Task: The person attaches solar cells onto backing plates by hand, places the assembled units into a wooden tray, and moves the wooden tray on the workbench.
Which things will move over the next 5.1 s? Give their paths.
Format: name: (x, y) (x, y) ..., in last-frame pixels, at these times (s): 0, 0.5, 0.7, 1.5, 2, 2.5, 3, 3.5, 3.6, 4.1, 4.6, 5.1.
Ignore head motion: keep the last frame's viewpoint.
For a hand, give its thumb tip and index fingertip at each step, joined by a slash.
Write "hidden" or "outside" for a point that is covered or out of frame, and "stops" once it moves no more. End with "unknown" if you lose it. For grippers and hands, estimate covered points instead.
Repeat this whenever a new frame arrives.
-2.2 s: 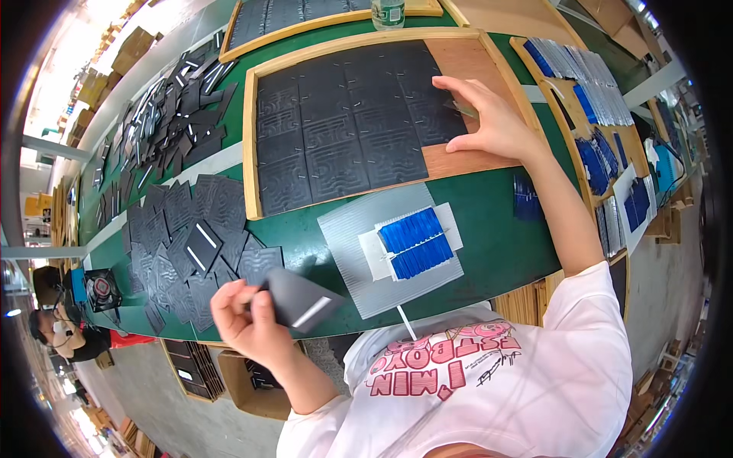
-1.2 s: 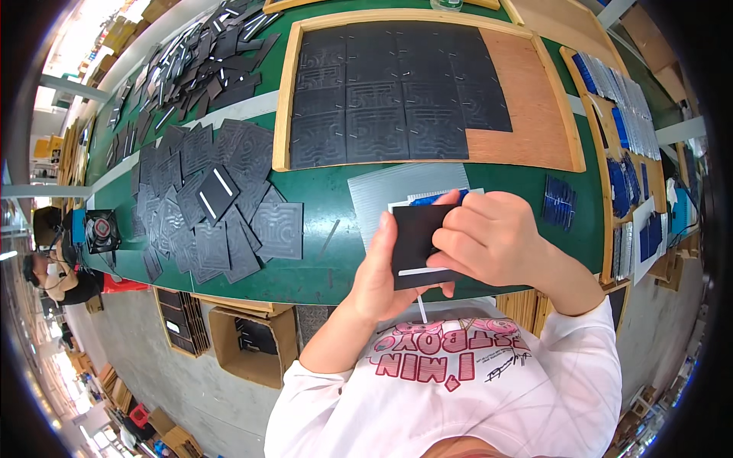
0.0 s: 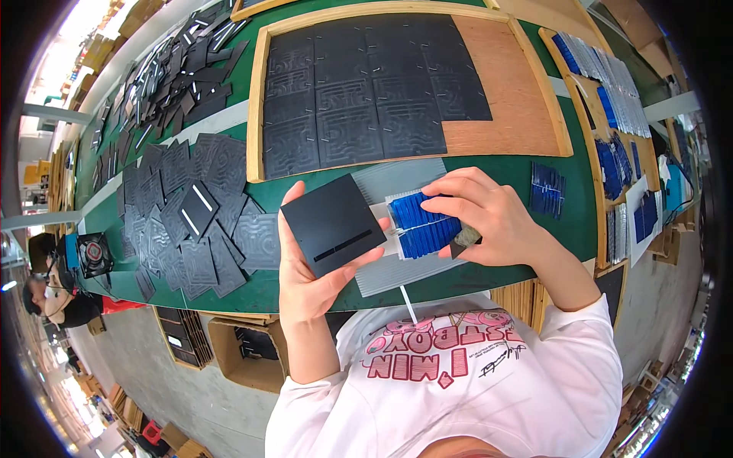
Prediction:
black backing plate: (333, 226) (396, 225) (412, 230) (409, 231) (409, 230) (410, 229) (415, 228) (411, 217) (411, 216) (408, 213) (404, 212) (413, 208)
blue solar cell string: (426, 223) (420, 245) (411, 237) (417, 232) (417, 230) (413, 228) (414, 228) (411, 216) (412, 215) (411, 212) (408, 211) (418, 207)
small tape-wrapped blade: (465, 239) (483, 252) (474, 247) (461, 253) (463, 252) (463, 249) (465, 244) (469, 218) (465, 218) (471, 203) (471, 202) (456, 209)
left hand: (353, 277)/(301, 181) (411, 274)/(372, 179) (418, 277)/(383, 177) (420, 277)/(375, 178) unknown
right hand: (445, 251)/(428, 206) (443, 284)/(437, 213) (434, 278)/(427, 209) (428, 270)/(418, 215) (431, 270)/(419, 211) (448, 251)/(415, 207) (440, 253)/(422, 204) (430, 243)/(425, 154) (427, 238)/(424, 152) (436, 216)/(432, 148) (437, 212)/(430, 150) (420, 231)/(422, 153)

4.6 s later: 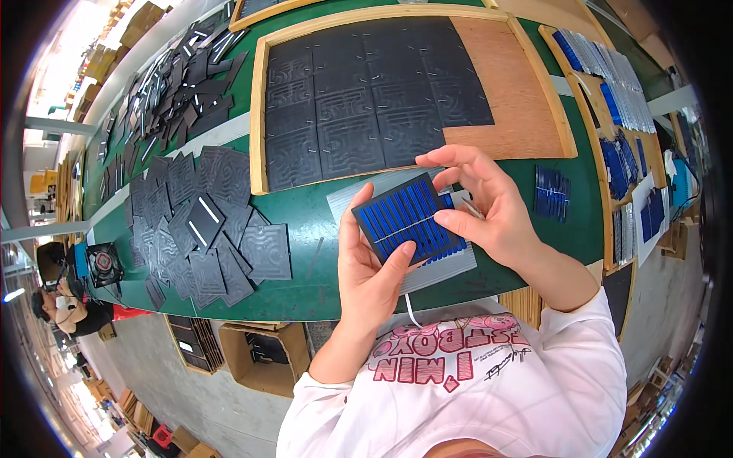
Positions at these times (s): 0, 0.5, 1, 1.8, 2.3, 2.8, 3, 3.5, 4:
black backing plate: (407, 222) (416, 218) (410, 222) (450, 214) (473, 132) stops
black backing plate: (205, 221) (205, 221) (205, 221) (205, 221) (205, 221) (205, 221) (205, 221) (205, 221) (234, 209)
blue solar cell string: (408, 224) (417, 220) (411, 224) (449, 217) hidden hidden hidden hidden hidden
small tape-wrapped blade: (473, 211) (458, 218) (484, 193) (493, 220) (496, 136) (533, 176) (518, 195) (487, 222) (477, 224)
left hand: (412, 244)/(366, 187) (404, 240)/(380, 184) (395, 248)/(374, 188) (398, 243)/(401, 217) (372, 263)/(366, 245) (313, 286)/(293, 253) (299, 274)/(261, 228) (326, 265)/(280, 231) (302, 250)/(251, 230)
right hand: (439, 221)/(431, 160) (423, 241)/(423, 163) (444, 214)/(437, 170) (456, 286)/(428, 163) (483, 163)/(468, 90) (493, 187)/(489, 132) (476, 201)/(470, 152) (452, 230)/(437, 194) (448, 228)/(433, 198)

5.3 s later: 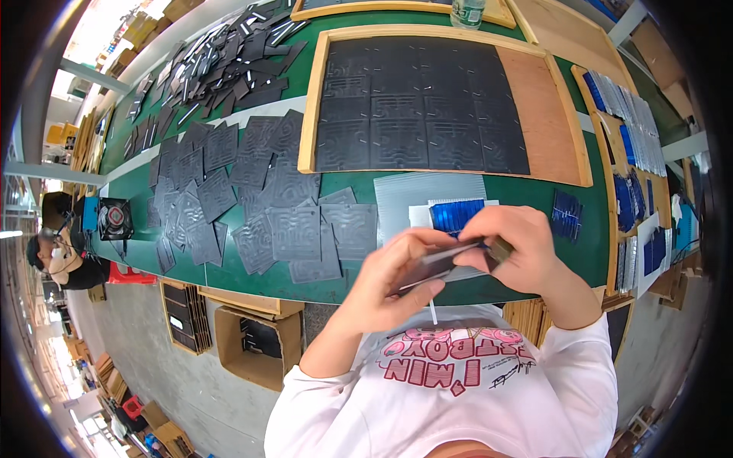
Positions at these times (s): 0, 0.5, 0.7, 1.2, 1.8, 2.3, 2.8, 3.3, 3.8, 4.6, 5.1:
black backing plate: (438, 263) (449, 249) (446, 250) (404, 222) (372, 225) (368, 214) (437, 230) (440, 232) (444, 233) stops
blue solar cell string: (457, 218) (457, 218) (457, 218) (457, 218) (465, 229) (471, 227) (458, 227) (455, 225) (464, 224) (459, 225) (456, 223)
small tape-wrapped blade: (496, 252) (478, 222) (472, 213) (436, 346) (488, 254) (497, 254) (493, 255) (492, 255) (489, 257) (490, 254) (501, 243)
left hand: (436, 280)/(430, 269) (409, 241)/(466, 220) (411, 243)/(470, 224) (369, 224)/(400, 171) (393, 273)/(349, 180) (393, 256)/(343, 178) (445, 273)/(420, 185) (447, 275)/(425, 185) (449, 282)/(425, 189) (447, 275)/(424, 188) (435, 249)/(420, 189)
right hand: (458, 260)/(465, 239) (445, 253)/(463, 229) (449, 234)/(469, 210) (434, 336)/(432, 326) (466, 266)/(463, 216) (470, 264)/(467, 213) (460, 272)/(460, 210) (458, 270)/(459, 209) (452, 274)/(454, 212) (469, 256)/(455, 209) (464, 263)/(466, 199)

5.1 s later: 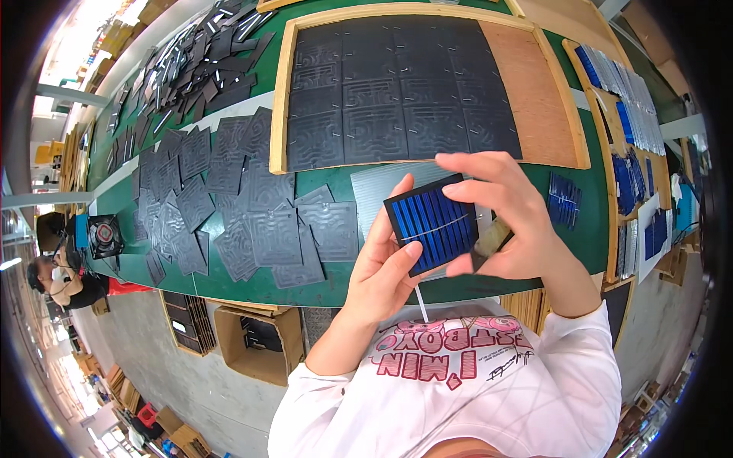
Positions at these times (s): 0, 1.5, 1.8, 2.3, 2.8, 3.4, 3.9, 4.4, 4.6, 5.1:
black backing plate: (432, 226) (415, 217) (414, 215) (429, 206) (430, 216) (447, 218) (511, 40) (502, 36) (507, 41) (507, 41)
black backing plate: (276, 237) (276, 237) (276, 237) (276, 237) (276, 237) (276, 237) (276, 237) (276, 237) (276, 237) (297, 236)
blue solar cell string: (434, 227) (420, 218) (419, 216) (434, 208) (436, 218) (451, 219) hidden hidden hidden hidden
small tape-wrapped blade: (490, 242) (485, 230) (484, 230) (473, 215) (499, 195) (504, 221) (521, 42) (516, 39) (516, 60) (503, 177)
left hand: (418, 248)/(401, 182) (423, 243)/(388, 177) (422, 241)/(386, 176) (412, 226)/(401, 177) (409, 240)/(402, 182) (402, 231)/(410, 235) (411, 265)/(423, 241) (381, 296)/(388, 272) (360, 283)/(351, 260) (303, 246)/(262, 215)
right hand: (450, 261)/(447, 196) (450, 243)/(446, 209) (448, 243)/(444, 205) (437, 228)/(442, 149) (462, 208)/(458, 180) (479, 299)/(448, 162) (513, 65)/(509, 20) (512, 57)/(504, 10) (524, 53)/(522, 15) (478, 184)/(469, 156)

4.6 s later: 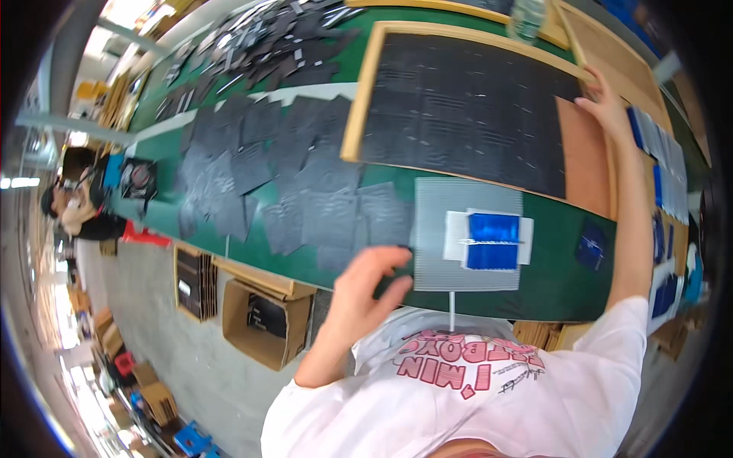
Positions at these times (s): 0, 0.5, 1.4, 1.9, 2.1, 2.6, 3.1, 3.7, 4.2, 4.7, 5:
black backing plate: (330, 219) (354, 223) (471, 271) (441, 237) (419, 230) (416, 227) (417, 224) (408, 227) (416, 229) (407, 225) (415, 232)
blue solar cell string: (494, 242) (494, 242) (494, 242) (494, 242) (494, 242) (493, 243) (499, 244) (594, 241) stops
small tape-wrapped blade: (574, 108) (550, 210) (506, 308) (476, 355) (525, 271) (519, 266) (534, 271) (608, 267) (520, 272) stops
left hand: (401, 282)/(400, 257) (355, 235)/(327, 195) (439, 238)/(493, 252) (393, 206)/(447, 185) (378, 219)/(418, 179) (419, 283)/(401, 181) (425, 271)/(400, 184) (416, 275)/(393, 187) (423, 278)/(400, 184) (417, 272)/(392, 184) (420, 280)/(401, 189)
right hand: (581, 103)/(584, 67) (528, 212)/(527, 185) (473, 284)/(491, 266) (463, 336)/(460, 326) (492, 278)/(502, 239) (489, 278)/(500, 225) (499, 280)/(514, 227) (577, 267)/(607, 221) (498, 277)/(505, 228) (489, 276)/(496, 226) (492, 277)/(500, 227)

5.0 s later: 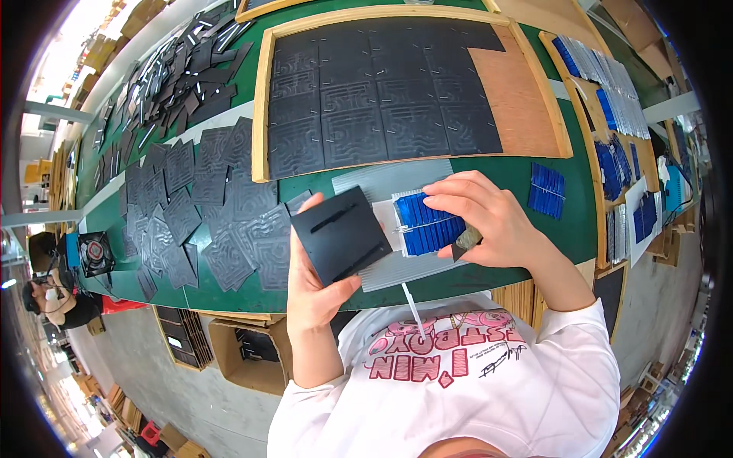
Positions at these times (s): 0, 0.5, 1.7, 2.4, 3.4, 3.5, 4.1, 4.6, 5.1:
black backing plate: (341, 236) (377, 277) (412, 237) (412, 236) (415, 242) (415, 242) (414, 238) (403, 224) (399, 226)
blue solar cell string: (431, 222) (432, 224) (419, 242) (419, 238) (416, 245) (416, 245) (418, 240) (405, 227) (401, 228)
small tape-wrapped blade: (466, 240) (470, 241) (459, 260) (458, 257) (457, 260) (457, 260) (459, 258) (481, 229) (465, 231)
left hand: (360, 283)/(317, 196) (365, 323)/(371, 224) (418, 285)/(394, 188) (417, 284)/(394, 190) (422, 288)/(391, 191) (423, 288)/(392, 190) (421, 281)/(390, 193) (407, 252)/(381, 189) (404, 247)/(377, 190)
right hand: (441, 257)/(431, 204) (443, 260)/(434, 205) (430, 276)/(413, 222) (428, 279)/(418, 216) (427, 279)/(414, 219) (427, 278)/(414, 219) (437, 267)/(412, 217) (441, 252)/(434, 209) (433, 250)/(421, 215)

